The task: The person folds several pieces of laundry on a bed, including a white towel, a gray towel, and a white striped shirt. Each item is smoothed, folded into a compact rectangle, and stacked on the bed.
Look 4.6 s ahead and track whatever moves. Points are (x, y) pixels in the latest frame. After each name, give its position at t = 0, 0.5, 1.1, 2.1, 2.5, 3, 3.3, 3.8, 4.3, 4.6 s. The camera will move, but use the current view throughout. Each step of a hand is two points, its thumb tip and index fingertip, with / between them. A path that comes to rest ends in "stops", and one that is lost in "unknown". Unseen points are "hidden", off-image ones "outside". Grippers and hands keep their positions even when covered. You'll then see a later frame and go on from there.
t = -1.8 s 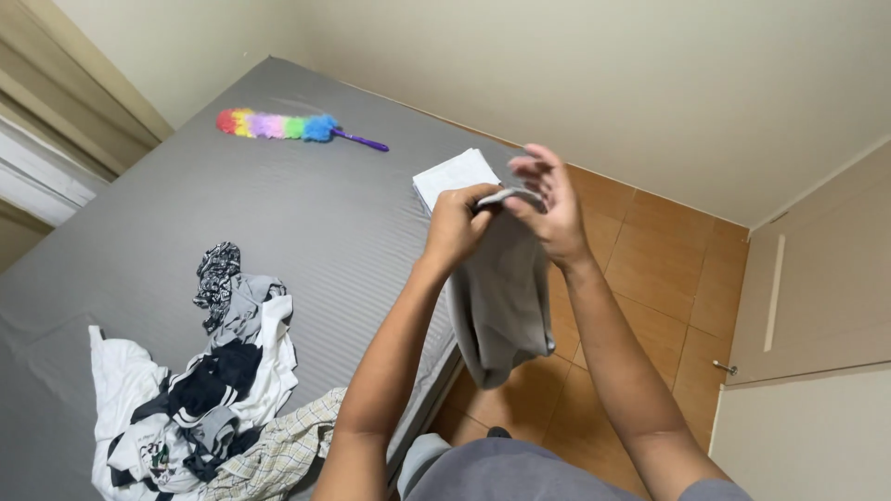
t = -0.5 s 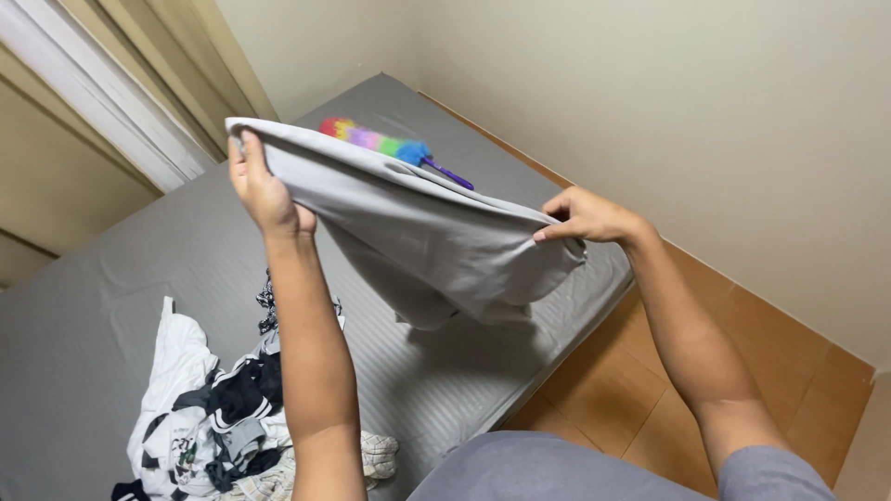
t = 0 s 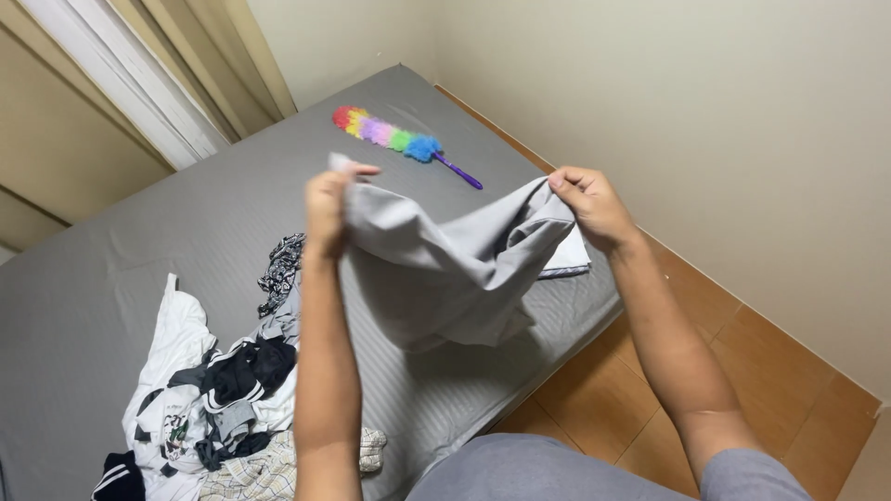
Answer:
gray striped pillowcase: (452, 271) (502, 288) (449, 307) (453, 266) (442, 281) (479, 213) (481, 199) (416, 202) (380, 102) (439, 255)
left hand: (349, 168)/(372, 178) (479, 219)/(483, 225) (449, 242)/(451, 245) (288, 208)/(296, 207) (441, 207)/(447, 197) (404, 215)/(403, 208) (347, 200)/(351, 196) (259, 122)/(261, 128) (177, 110)/(181, 117) (374, 335)/(375, 341)
right hand: (552, 179)/(540, 194) (499, 197)/(504, 176) (486, 246)/(490, 214) (510, 135)/(503, 128) (439, 180)/(429, 177) (510, 65)/(508, 51) (542, 40)/(546, 26) (497, 42)/(503, 44) (531, 6)/(540, 6) (575, 276)/(575, 271)

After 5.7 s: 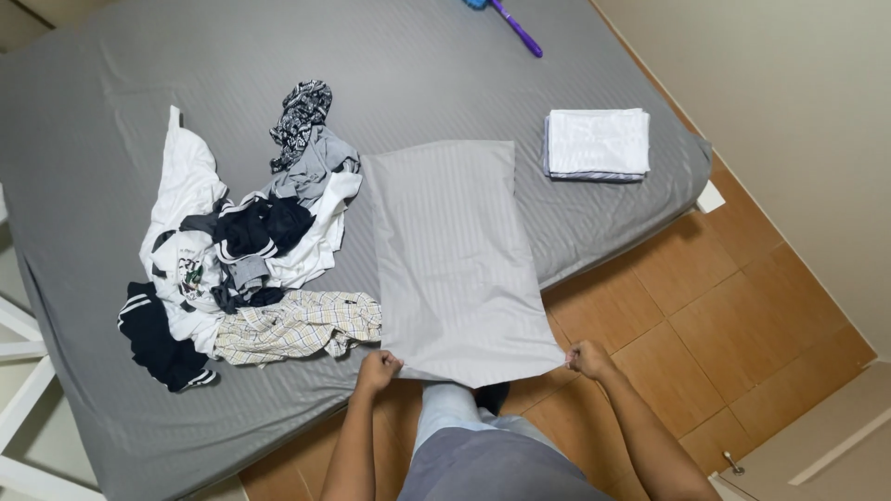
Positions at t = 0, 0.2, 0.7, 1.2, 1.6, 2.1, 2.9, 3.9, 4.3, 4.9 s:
gray striped pillowcase: (457, 264) (455, 248) (452, 230) (449, 224) (428, 205) (406, 146) outside (427, 161) (451, 230) (427, 182)
left hand: (402, 361)/(394, 367) (400, 309)/(388, 313) (393, 181)/(382, 161) (379, 176)/(376, 173) (337, 142)/(329, 152) (253, 66)/(237, 79) outside (356, 258)/(356, 259) (388, 328)/(388, 328) (341, 187)/(341, 190)
right hand: (569, 361)/(569, 361) (558, 323)/(555, 326) (505, 168)/(507, 158) (508, 159)/(512, 155) (558, 134)/(562, 138) (581, 50)/(593, 55) outside (531, 236)/(534, 231) (555, 302)/(555, 301) (521, 164)/(522, 164)

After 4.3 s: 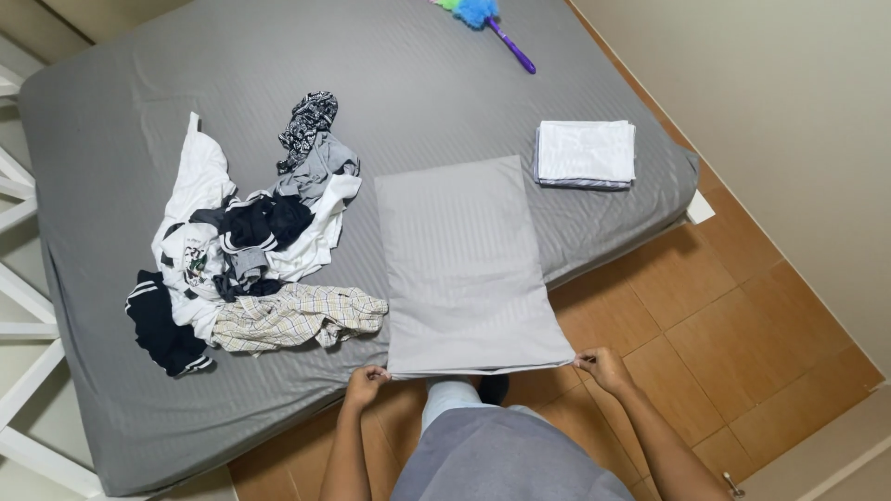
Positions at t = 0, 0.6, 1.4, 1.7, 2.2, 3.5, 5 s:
gray striped pillowcase: (464, 271) (440, 221) (439, 213) (440, 211) (437, 219) (430, 228) (427, 227)
left hand: (390, 375)/(390, 374) (348, 221)/(348, 223) (359, 185)/(359, 189) (361, 189)/(354, 195) (372, 282)/(370, 285) (349, 222)/(346, 228) (383, 277)/(362, 263)
right hand: (575, 359)/(575, 357) (543, 205)/(544, 205) (503, 165)/(504, 165) (504, 163)/(512, 166) (515, 254)/(522, 261) (497, 185)/(504, 179) (456, 245)/(461, 222)

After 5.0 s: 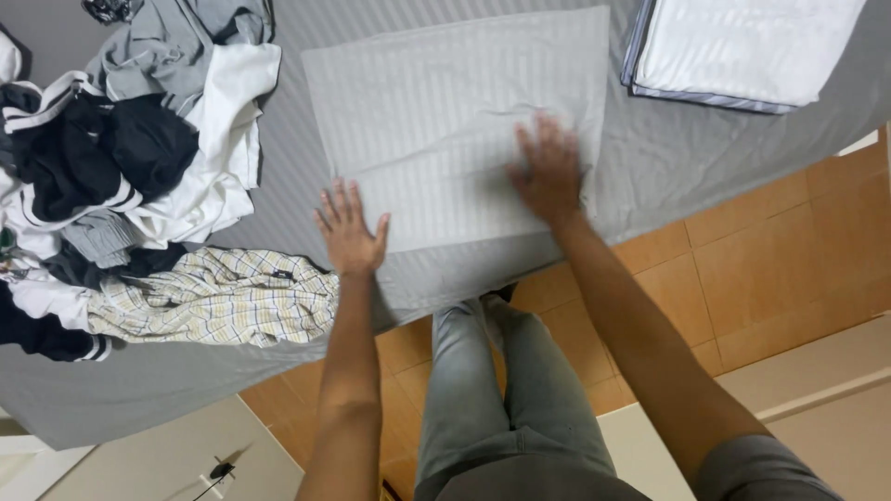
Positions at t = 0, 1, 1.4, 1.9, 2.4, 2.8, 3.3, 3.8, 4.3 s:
gray striped pillowcase: (459, 132) (485, 150) (478, 165) (445, 175) (462, 203) (419, 231) (384, 195) (398, 186) (420, 175)
left hand: (383, 210)/(345, 180) (362, 248)/(363, 257) (426, 265)/(424, 274) (559, 261)/(557, 267) (563, 302)/(548, 303) (480, 349)/(475, 334) (353, 285)/(362, 291) (351, 269)/(366, 277) (365, 249)/(347, 248)
right hand: (506, 167)/(521, 125) (591, 235)/(599, 245) (611, 179)/(622, 170) (575, 110)/(588, 87) (594, 136)/(608, 112) (544, 160)/(535, 145) (352, 117)/(360, 108) (338, 101)/(365, 95) (446, 244)/(462, 233)

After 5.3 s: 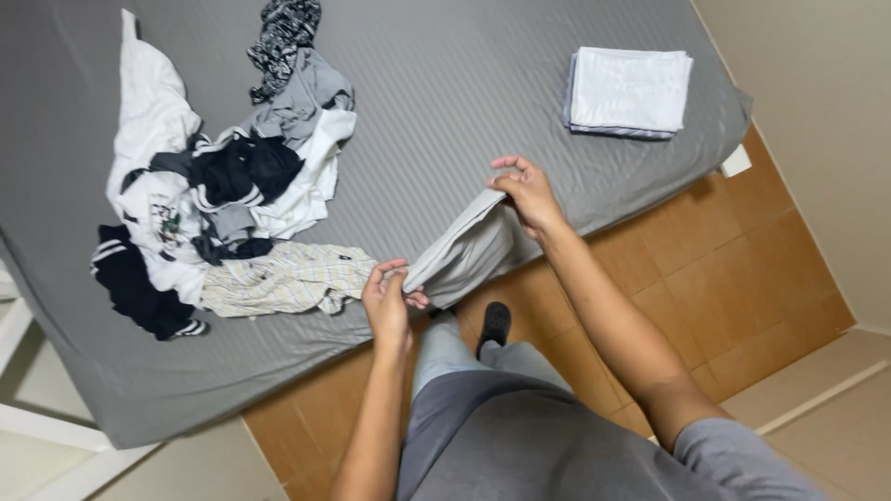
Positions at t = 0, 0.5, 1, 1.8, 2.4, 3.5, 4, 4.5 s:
gray striped pillowcase: (466, 250) (422, 159) (419, 173) (414, 180) (423, 178) (434, 161) (441, 176) (439, 183)
left hand: (404, 270)/(406, 261) (510, 245)/(503, 223) (393, 242)/(381, 214) (401, 185)/(367, 154) (406, 225)/(373, 200) (453, 249)/(457, 252) (411, 242)/(401, 243) (412, 258)/(412, 249)
right hand: (492, 182)/(493, 166) (511, 102)/(521, 92) (488, 196)/(496, 198) (450, 147)/(463, 121) (460, 198)/(468, 174) (490, 83)/(500, 70) (472, 220)/(483, 214) (487, 233)/(497, 212)

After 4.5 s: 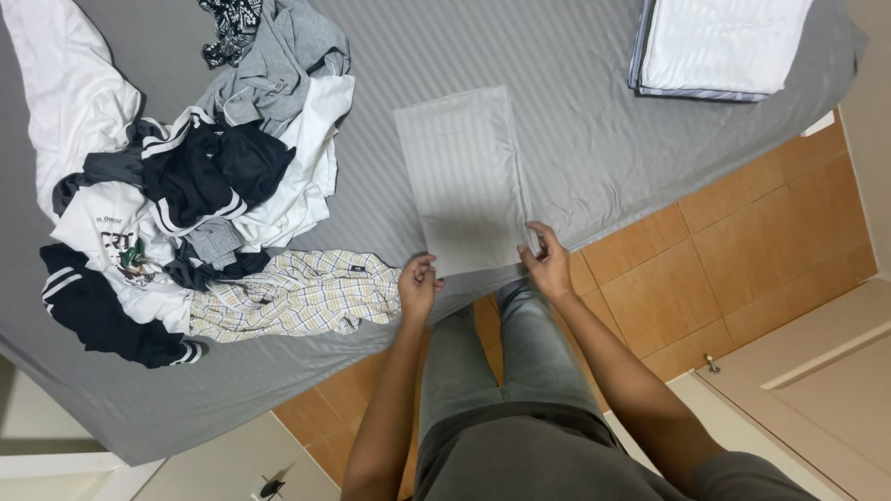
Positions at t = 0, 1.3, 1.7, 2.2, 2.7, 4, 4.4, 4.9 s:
gray striped pillowcase: (462, 181) (420, 146) (419, 158) (420, 145) (423, 151) (606, 246) (715, 77) (691, 13)
left hand: (431, 270)/(431, 259) (358, 121)/(357, 127) (360, 131)/(354, 134) (372, 134)/(345, 127) (425, 155)/(389, 123) (550, 210)/(534, 217) (634, 33)/(622, 39) (649, 32)/(605, 17)
right hand: (521, 250)/(534, 223) (461, 102)/(469, 97) (456, 109)/(466, 105) (467, 103)/(481, 88) (431, 134)/(437, 101) (685, 257)/(677, 257) (813, 94)/(809, 91) (757, 43)/(784, 33)

